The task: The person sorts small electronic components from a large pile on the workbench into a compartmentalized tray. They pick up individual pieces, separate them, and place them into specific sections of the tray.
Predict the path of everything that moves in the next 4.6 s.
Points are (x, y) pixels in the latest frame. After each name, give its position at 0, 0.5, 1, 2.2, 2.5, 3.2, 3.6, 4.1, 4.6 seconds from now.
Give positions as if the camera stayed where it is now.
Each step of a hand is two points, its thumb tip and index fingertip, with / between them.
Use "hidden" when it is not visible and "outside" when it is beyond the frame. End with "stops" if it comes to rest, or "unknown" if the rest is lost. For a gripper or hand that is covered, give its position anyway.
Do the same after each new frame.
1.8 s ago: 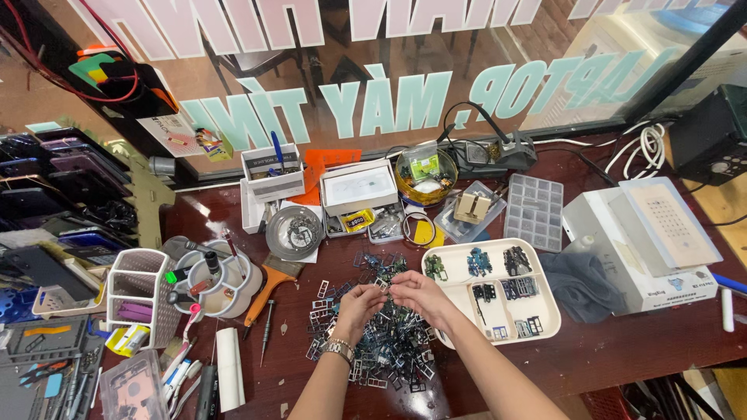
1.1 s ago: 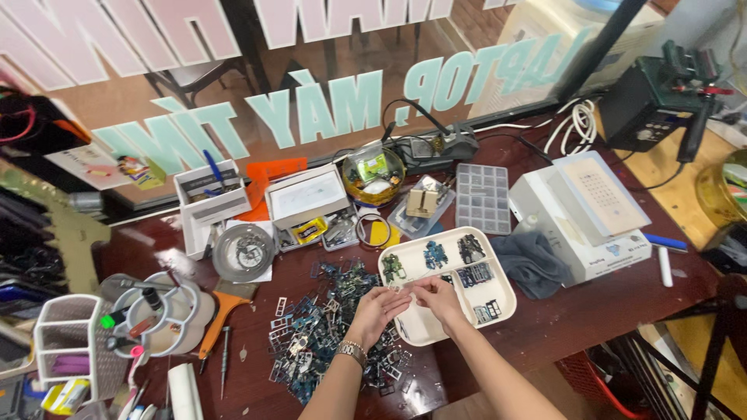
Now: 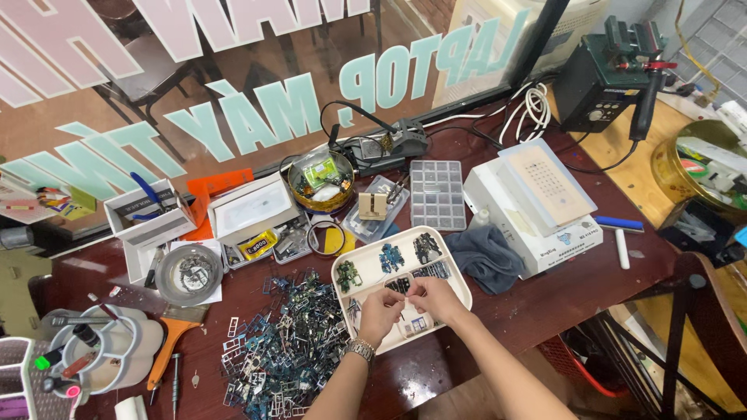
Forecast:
silver SIM tray: hidden hidden hidden (296, 324) (307, 320) (307, 312) (318, 303) (357, 294) (421, 310)
left hand: (402, 303)/(402, 302) (402, 305)/(405, 305) (328, 309)/(333, 307) (280, 333)/(276, 333) (288, 326)/(282, 329) (301, 311)/(306, 307) (315, 303)/(325, 293) (354, 299)/(356, 293) (408, 314)/(406, 313)
right hand: (409, 300)/(410, 299) (419, 315)/(414, 315) (342, 321)/(344, 315) (299, 332)/(299, 318) (307, 331)/(307, 318) (311, 308)/(309, 306) (316, 308)/(315, 301) (362, 296)/(365, 295) (424, 308)/(424, 305)

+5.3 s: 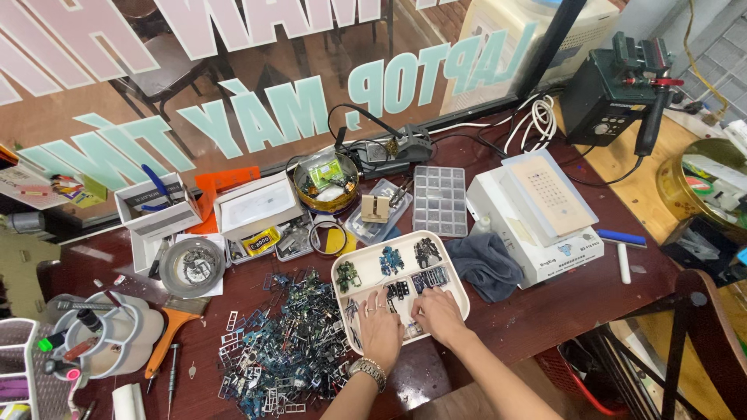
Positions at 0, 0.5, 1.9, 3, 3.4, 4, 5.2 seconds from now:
dark green SIM tray: hidden hidden hidden hidden hidden (287, 292) (328, 287)
left hand: (401, 328)/(396, 327) (400, 327)/(401, 319) (384, 310)/(382, 305) (266, 334)/(267, 332) (273, 319)/(269, 311) (282, 298)/(282, 292) (319, 289)/(323, 282)
right hand: (416, 316)/(417, 315) (417, 314)/(418, 314) (403, 329)/(404, 327) (308, 326)/(294, 309) (296, 311)/(293, 300) (297, 293)/(299, 289) (328, 295)/(330, 291)

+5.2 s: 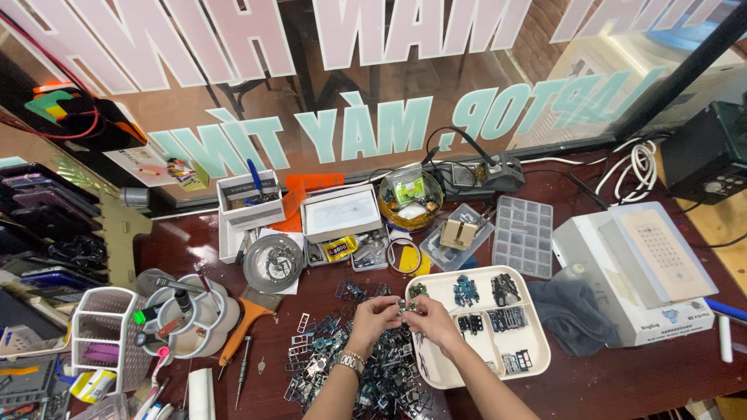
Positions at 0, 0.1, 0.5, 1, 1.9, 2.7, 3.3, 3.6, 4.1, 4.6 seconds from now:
dark green SIM tray: (405, 306) (425, 302) (424, 301) (417, 297) hidden hidden hidden hidden hidden hidden
thin gold button strip: hidden hidden hidden hidden hidden (375, 332) (385, 323) (397, 324) stops
thin pale button strip: hidden hidden hidden hidden hidden (355, 317) (373, 323) (384, 329) (392, 330) (395, 331)
left hand: (396, 306)/(399, 300) (409, 309)/(409, 300) (418, 307)/(417, 302) (381, 311)/(380, 308) (328, 361)/(322, 347) (357, 325)/(365, 319) (384, 330)/(384, 318) (383, 325)/(388, 317) (387, 323)/(397, 312) (390, 321)/(401, 310)
right hand: (405, 314)/(406, 310) (422, 308)/(422, 304) (427, 307)/(431, 299) (416, 302)/(419, 292) (365, 351)/(368, 344) (377, 324)/(377, 326) (389, 320)/(386, 320) (408, 313)/(403, 314) (403, 325)/(402, 325) (405, 322)/(407, 321)

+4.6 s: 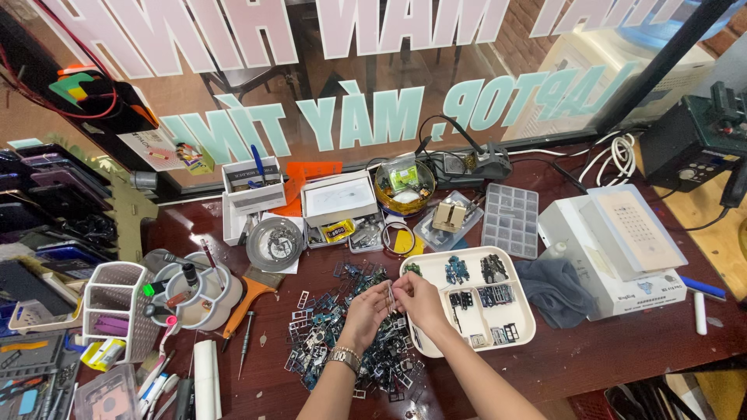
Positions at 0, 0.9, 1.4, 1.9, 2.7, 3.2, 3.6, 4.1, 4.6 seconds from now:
thin gold button strip: (391, 292) (458, 315) hidden hidden hidden hidden hidden hidden hidden
thin pale button strip: (386, 301) (431, 302) (444, 297) (449, 300) (444, 295) (430, 300) (428, 293) (423, 321) (420, 324)
left hand: (382, 291)/(391, 282) (428, 298)/(432, 288) (428, 292)/(441, 286) (442, 294)/(445, 286) (434, 297)/(422, 279) (426, 294)/(439, 294) (416, 294)/(420, 295) (407, 300)/(410, 304) (384, 299)/(388, 297)
right hand: (395, 291)/(397, 290) (462, 315)/(464, 310) (452, 300)/(456, 299) (457, 300)/(456, 298) (450, 295)/(447, 286) (440, 297)/(440, 296) (437, 295)/(437, 295) (427, 326)/(429, 325) (424, 321)/(427, 319)

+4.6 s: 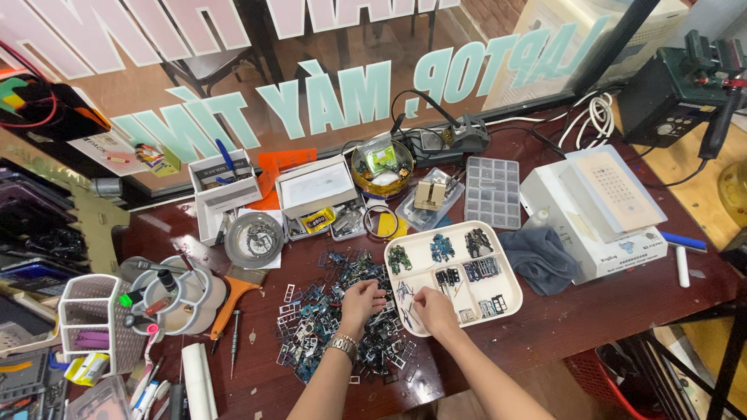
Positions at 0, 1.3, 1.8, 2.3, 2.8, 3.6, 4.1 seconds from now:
small pink button strip: hidden hidden (345, 295) (366, 284) (406, 312) hidden hidden
left hand: (373, 284)/(377, 282) (326, 312)/(324, 303) (337, 294)/(335, 293) (368, 276)/(372, 276) (393, 286)/(397, 288) (369, 288)/(374, 289) (319, 310)/(318, 306)
right hand: (414, 302)/(417, 300) (350, 307)/(352, 303) (352, 296)/(352, 294) (371, 285)/(369, 287) (411, 314)/(412, 313) (413, 290)/(412, 288) (359, 311)/(356, 304)

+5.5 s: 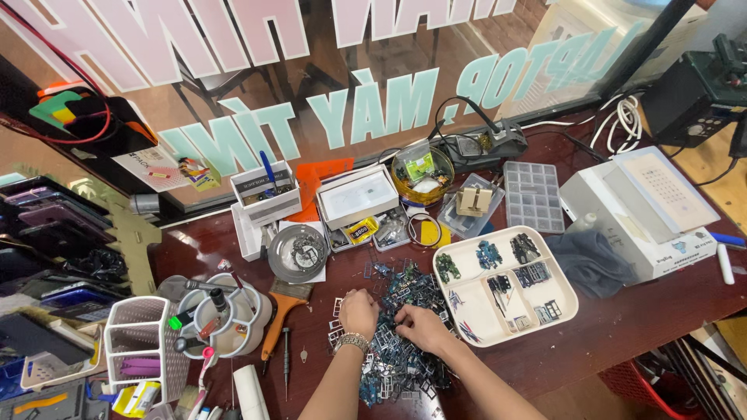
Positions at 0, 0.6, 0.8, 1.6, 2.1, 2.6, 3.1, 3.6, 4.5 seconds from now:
small thin metallic strip: hidden (388, 282) (388, 284) (421, 279) (476, 317) hidden hidden hidden hidden
dark blue SIM tray: hidden hidden hidden hidden hidden hidden hidden (417, 309) (450, 289)
left hand: (375, 302)/(369, 302) (389, 286)/(385, 281) (360, 278)/(352, 271) (421, 279)/(421, 282) (467, 294)/(467, 296) (407, 295)/(407, 296) (393, 333)/(390, 330) (397, 346)/(391, 340) (446, 291)/(444, 290)
right hand: (398, 331)/(400, 322) (393, 281)/(390, 282) (392, 277)/(391, 279) (426, 277)/(423, 276) (482, 315)/(484, 311) (433, 310)/(430, 304) (419, 333)/(412, 317) (415, 313)/(417, 310) (457, 294)/(453, 287)

